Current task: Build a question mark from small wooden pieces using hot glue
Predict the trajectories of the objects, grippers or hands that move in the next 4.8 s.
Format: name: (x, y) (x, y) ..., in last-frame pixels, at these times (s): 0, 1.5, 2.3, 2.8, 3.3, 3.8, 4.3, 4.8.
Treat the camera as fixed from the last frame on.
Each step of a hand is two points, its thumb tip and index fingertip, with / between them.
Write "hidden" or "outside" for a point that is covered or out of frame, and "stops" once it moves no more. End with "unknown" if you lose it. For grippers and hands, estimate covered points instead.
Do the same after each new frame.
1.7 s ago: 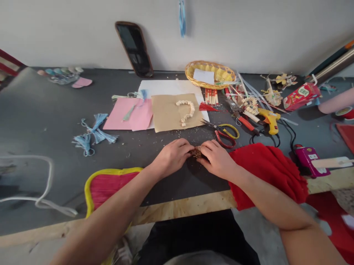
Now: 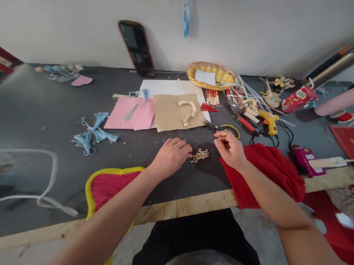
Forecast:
left hand: (191, 154)/(189, 154) (171, 136)/(174, 123) (165, 134)/(167, 121) (165, 134)/(166, 121) (163, 133)/(164, 120) (174, 136)/(178, 126) (175, 135)/(179, 127) (173, 135)/(181, 133)
right hand: (216, 141)/(215, 137) (215, 154)/(203, 148) (208, 158)/(195, 156) (201, 149)/(192, 134) (187, 159)/(174, 149) (195, 155)/(188, 147) (179, 180)/(180, 177) (190, 164)/(183, 166)

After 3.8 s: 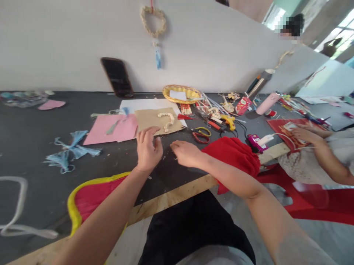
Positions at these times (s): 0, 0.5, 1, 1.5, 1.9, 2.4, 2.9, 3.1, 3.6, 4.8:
yellow hot glue gun: (228, 120) (228, 120) (228, 120) (228, 120) (228, 120) (228, 120) (228, 120) (228, 120) (228, 120) (243, 108)
left hand: (159, 139)/(161, 130) (159, 138)/(161, 131) (157, 139)/(163, 136) (156, 137)/(163, 136) (160, 139)/(166, 138) (158, 138)/(163, 133) (180, 150)/(185, 143) (175, 146)/(179, 136) (172, 147)/(179, 137) (166, 143)/(173, 137)
right hand: (178, 154)/(172, 150) (167, 176)/(168, 176) (175, 160)/(169, 163) (204, 146)/(204, 143) (220, 142)/(220, 142) (194, 139)/(196, 140) (196, 130)/(194, 134) (192, 133)/(193, 125) (196, 131)/(196, 124) (241, 112)/(244, 112)

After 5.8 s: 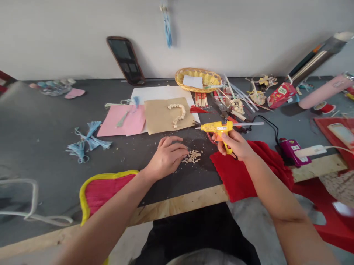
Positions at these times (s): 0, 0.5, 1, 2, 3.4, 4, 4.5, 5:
yellow hot glue gun: (220, 130) (217, 132) (221, 128) (228, 125) (224, 125) (222, 126) (223, 129) (213, 143)
small wooden piece: hidden hidden hidden hidden hidden (183, 159) (184, 150) (180, 143)
left hand: (184, 153)/(189, 155) (187, 157)/(187, 160) (176, 145)/(179, 147) (175, 125)/(170, 126) (182, 158)/(183, 159) (180, 161)/(182, 161) (184, 150)/(183, 152) (179, 142)/(179, 141)
right hand: (221, 134)/(216, 136) (216, 137)/(212, 141) (221, 132)/(218, 134) (225, 129)/(224, 129) (224, 133)/(220, 126) (226, 147)/(220, 128) (227, 137)/(218, 126) (216, 151)/(210, 132)

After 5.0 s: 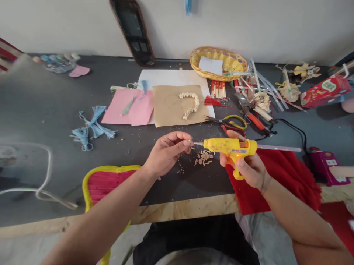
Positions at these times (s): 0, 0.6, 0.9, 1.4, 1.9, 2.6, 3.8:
yellow hot glue gun: (232, 148) (233, 145) (239, 141) (244, 142) (224, 147) (231, 141) (227, 152)
small wooden piece: (192, 144) (190, 142) (189, 141) (190, 142) (185, 141) (189, 141) (191, 143)
right hand: (237, 161)/(230, 134) (239, 172)/(230, 132) (242, 174)/(232, 134) (241, 173)/(238, 132) (235, 179)/(230, 130) (237, 158)/(235, 136) (230, 163)/(232, 140)

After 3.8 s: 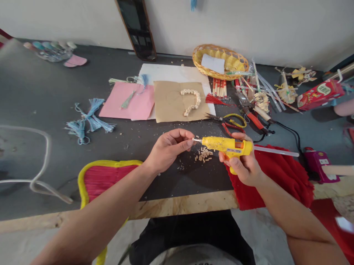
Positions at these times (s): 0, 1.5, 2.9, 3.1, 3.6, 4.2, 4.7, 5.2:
yellow hot glue gun: (230, 147) (230, 147) (247, 130) stops
small wooden piece: (193, 139) (193, 139) (194, 140) (195, 142) (198, 146) stops
left hand: (194, 142)/(192, 138) (194, 142)/(192, 138) (195, 144)/(193, 140) (197, 145)/(195, 141) (198, 147)/(197, 145) stops
right hand: (231, 159)/(233, 137) (231, 159)/(232, 137) (259, 131)/(257, 130) (217, 147)/(216, 149) (206, 145)/(205, 147) (202, 148)/(203, 151) (201, 149)/(202, 152) (202, 149)/(202, 146)

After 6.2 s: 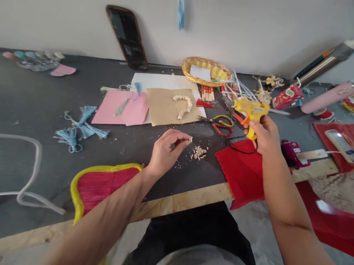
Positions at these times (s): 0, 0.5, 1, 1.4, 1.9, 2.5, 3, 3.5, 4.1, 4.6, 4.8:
yellow hot glue gun: (252, 111) (223, 136) (220, 140) (219, 140) (218, 140) (224, 129) (236, 123) stops
small wooden piece: (190, 138) (186, 136) (189, 138) (188, 137) (188, 137) (186, 137) (186, 136) (187, 137) (189, 139) (191, 140) (196, 148)
small wooden piece: (191, 140) (187, 136) (190, 138) (190, 138) (189, 137) (187, 137) (187, 137) (188, 138) (190, 140) (192, 140) (197, 149)
small wooden piece: hidden hidden hidden hidden hidden hidden hidden hidden (203, 149) (204, 141) (202, 146)
left hand: (187, 140)/(190, 140) (182, 136)/(186, 136) (185, 139)/(188, 138) (185, 139)/(188, 137) (184, 138)/(187, 137) (182, 137)/(185, 136) (182, 137)/(185, 136) (184, 138)/(187, 138) (186, 139)/(189, 139) (187, 141)/(191, 140) (194, 148)/(197, 147)
right hand: (248, 120)/(248, 120) (221, 148)/(216, 149) (218, 150)/(216, 155) (217, 150)/(216, 155) (217, 151)/(214, 154) (231, 148)/(220, 132) (241, 120)/(231, 123) (245, 123)/(245, 130) (204, 149)/(205, 151) (206, 141)/(204, 144) (204, 144)/(203, 148)

